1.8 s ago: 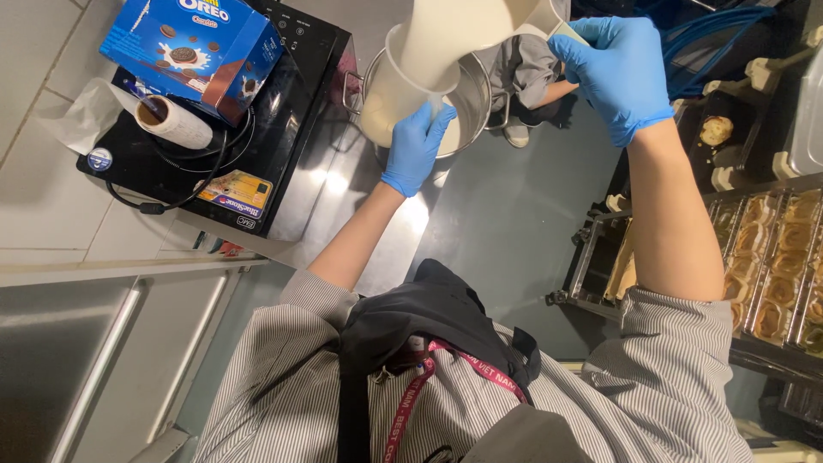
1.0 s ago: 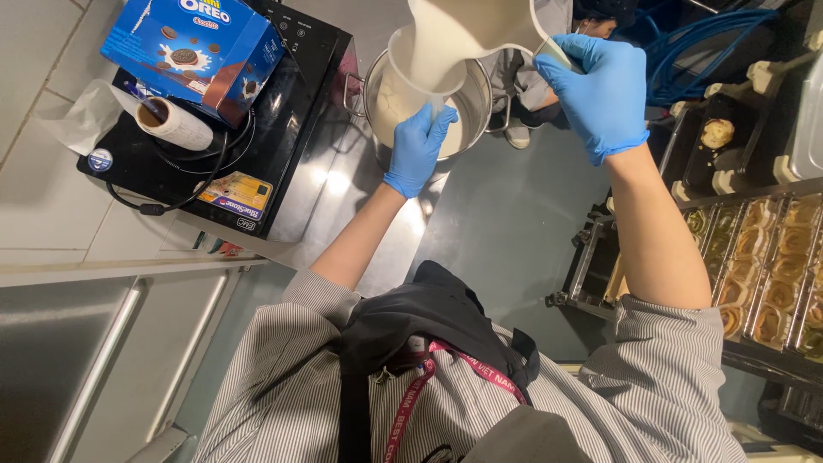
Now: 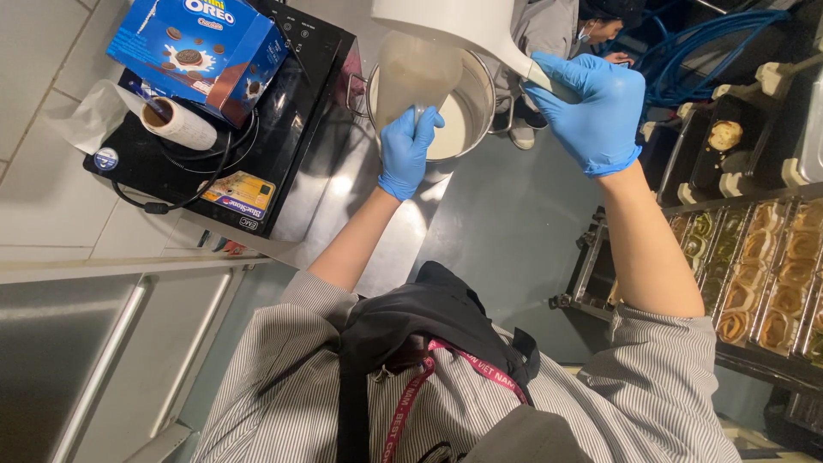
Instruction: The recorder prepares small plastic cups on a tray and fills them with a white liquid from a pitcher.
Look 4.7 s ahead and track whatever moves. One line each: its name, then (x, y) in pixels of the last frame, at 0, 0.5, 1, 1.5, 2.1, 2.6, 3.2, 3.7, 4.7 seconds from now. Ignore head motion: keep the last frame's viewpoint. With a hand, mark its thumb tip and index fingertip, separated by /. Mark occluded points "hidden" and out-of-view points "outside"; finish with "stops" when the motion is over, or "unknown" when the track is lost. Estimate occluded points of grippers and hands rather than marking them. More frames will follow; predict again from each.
translucent plastic measuring pitcher: (415, 80) (404, 81) (371, 84) (343, 118) (384, 225) (377, 221) (387, 196) stops
white plastic scoop with handle: (445, 18) (441, 23) (453, 52) (425, 112) (429, 88) stops
left hand: (432, 112)/(438, 126) (420, 112)/(426, 125) (376, 111)/(379, 141) (326, 152)/(315, 178) (363, 242)/(358, 263) (378, 248)/(378, 263) (521, 354)/(519, 360) outside outside
right hand: (531, 87)/(540, 54) (524, 80)/(534, 49) (516, 104)/(520, 84) (469, 125)/(477, 108) (497, 135)/(509, 114) (543, 329)/(535, 315) outside outside outside

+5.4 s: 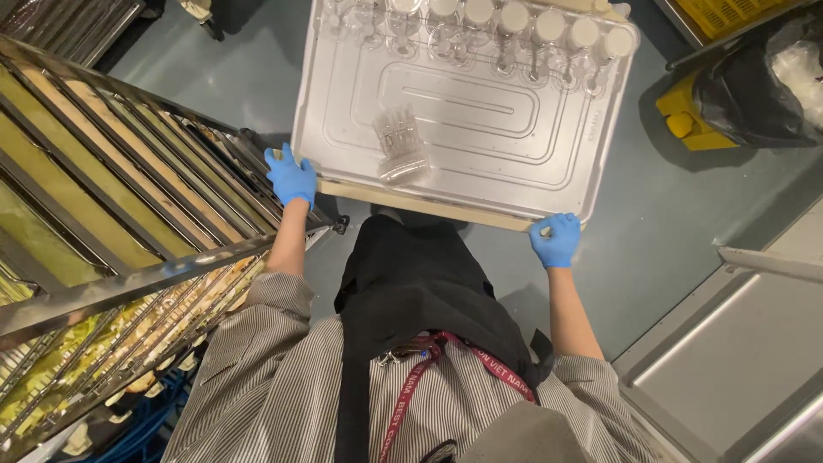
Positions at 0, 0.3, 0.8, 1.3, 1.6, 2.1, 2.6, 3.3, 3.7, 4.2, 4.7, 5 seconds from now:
translucent plastic measuring pitcher: outside outside outside outside outside outside (571, 364) (399, 91) (390, 50) (379, 42) (371, 32) (366, 25)
beige rolling rack with metal trays: (459, 105) (462, 105) (459, 122) (482, 131) (473, 125) (464, 113) (469, 88) (454, 98) (465, 109) stops
left hand: (305, 161)/(284, 142) (310, 162)/(301, 148) (321, 167)/(313, 169) (319, 184)/(309, 184) (327, 177)/(318, 174) (321, 162)/(310, 160) (316, 132)/(292, 130) (290, 5)/(289, 3) (285, 20)/(287, 19) (284, 20)/(285, 18) outside outside
right hand: (535, 223)/(538, 228) (543, 221)/(549, 229) (549, 238)/(551, 246) outside outside (545, 447)/(551, 440) (503, 373)/(491, 385) (339, 54)/(338, 70) outside/(338, 26) outside/(332, 16) outside/(328, 10) outside/(328, 7)

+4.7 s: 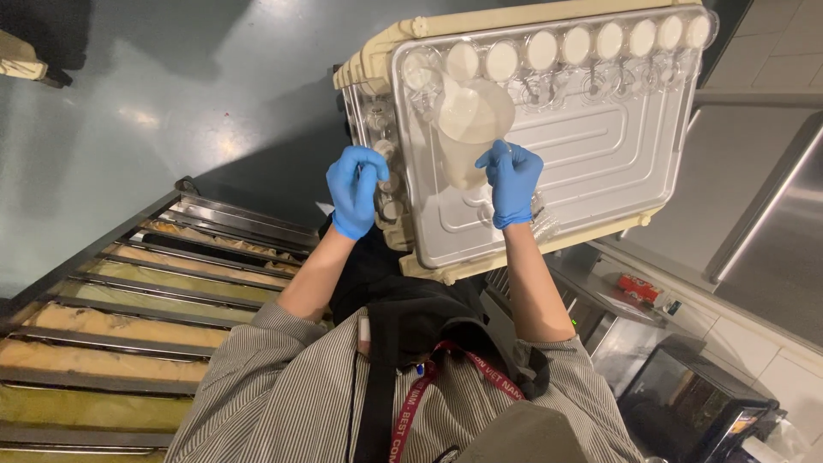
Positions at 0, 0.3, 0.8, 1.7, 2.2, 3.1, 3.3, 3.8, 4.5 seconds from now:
translucent plastic measuring pitcher: (472, 126) (474, 127) (470, 134) (472, 132) (479, 133) (669, 223) (661, 202) (657, 194) (657, 194)
stack of clear plastic cups: (538, 217) (538, 217) (538, 217) (538, 217) (538, 217) (538, 217) (538, 217) (525, 212) (509, 207)
left hand: (373, 161)/(376, 159) (356, 409)/(373, 368) outside/(415, 448) outside/(451, 460) (444, 420)/(445, 396) outside (773, 376)/(797, 368) (541, 245)/(505, 236) (532, 236)/(493, 212)
right hand: (500, 142)/(487, 165) (502, 141)/(488, 164) (498, 143)/(485, 169) (498, 140)/(483, 164) (504, 168)/(499, 191) (662, 256)/(643, 268) (660, 232)/(645, 245) (641, 253)/(636, 250) (525, 238)/(520, 234)

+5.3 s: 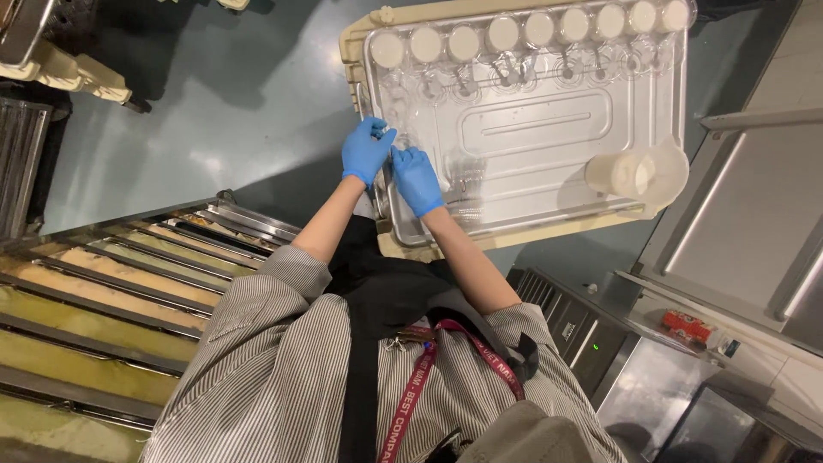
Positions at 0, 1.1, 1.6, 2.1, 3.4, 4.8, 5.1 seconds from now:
translucent plastic measuring pitcher: (634, 174) (619, 151) (505, 111) (450, 111) (447, 117) (451, 109) (505, 105)
left hand: (394, 129)/(384, 128) (416, 156)/(375, 130) (408, 148)/(372, 121) (409, 150)/(374, 122) (409, 149)/(373, 123) (411, 148)/(376, 122) (417, 159)/(384, 138)
right hand: (400, 164)/(395, 148) (650, 180)/(634, 191) (558, 86)/(559, 116) (477, 79)/(493, 106) (468, 87)/(484, 109) (490, 80)/(492, 103) (553, 95)/(541, 104)

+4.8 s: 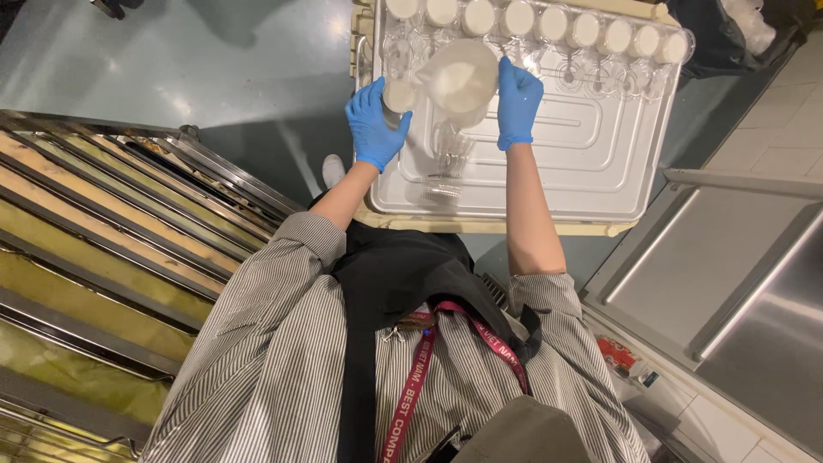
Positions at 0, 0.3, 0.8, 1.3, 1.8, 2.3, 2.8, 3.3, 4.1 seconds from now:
translucent plastic measuring pitcher: (460, 81) (511, 93) (577, 154) (577, 154) (577, 154) (577, 154) (577, 154) (583, 157) (600, 171)
stack of clear plastic cups: (446, 163) (446, 163) (454, 165) (446, 159) (369, 70) (394, 116) (401, 117) (406, 117) (443, 120)
clear plastic stemmed cup: hidden hidden hidden hidden (426, 86) (426, 93) (425, 100) (425, 107) (425, 107)
left hand: (410, 115)/(380, 77) (414, 127)/(386, 94) (465, 200)/(438, 175) (468, 188)/(448, 173) (396, 105)/(393, 83) (399, 151)/(419, 126) (415, 158)/(428, 131) (423, 156)/(433, 135) (465, 156)/(463, 135)
right hand: (504, 62)/(500, 88) (556, 96)/(543, 103) (612, 182)/(597, 182) (468, 202)/(466, 195) (432, 110)/(438, 102) (423, 170)/(434, 144) (475, 129)/(478, 127) (514, 139)/(548, 116) (472, 178)/(471, 169)

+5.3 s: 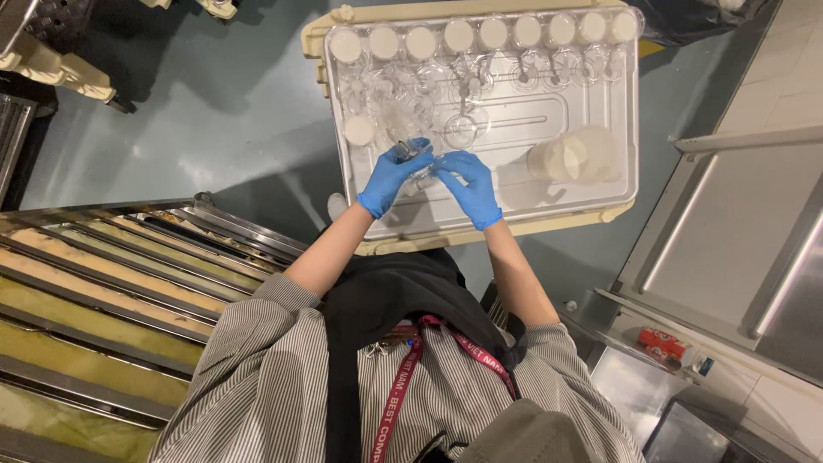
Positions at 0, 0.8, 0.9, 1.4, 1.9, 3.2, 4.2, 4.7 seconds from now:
stack of clear plastic cups: (404, 139) (408, 156) (409, 164) (457, 161) (496, 147) (543, 132) (564, 171) (541, 181)
clear plastic stemmed cup: hidden hidden hidden (590, 136) (561, 110) hidden (610, 128) (610, 128)
clear plastic stemmed cup: hidden hidden hidden hidden hidden hidden (625, 138) (646, 58)
left hand: (425, 158)/(426, 143) (427, 162)/(429, 158) (425, 165)/(427, 161) (469, 159)/(475, 148) (513, 131)/(507, 123) (572, 131)/(563, 118) (580, 169)/(583, 147) (547, 180)/(557, 162)
right hand: (441, 174)/(437, 168) (475, 150)/(477, 133) (443, 177)/(441, 166) (589, 150)/(579, 143) (587, 117)/(579, 105) (615, 171)/(615, 155) (646, 149)/(648, 142) (640, 86)/(647, 75)

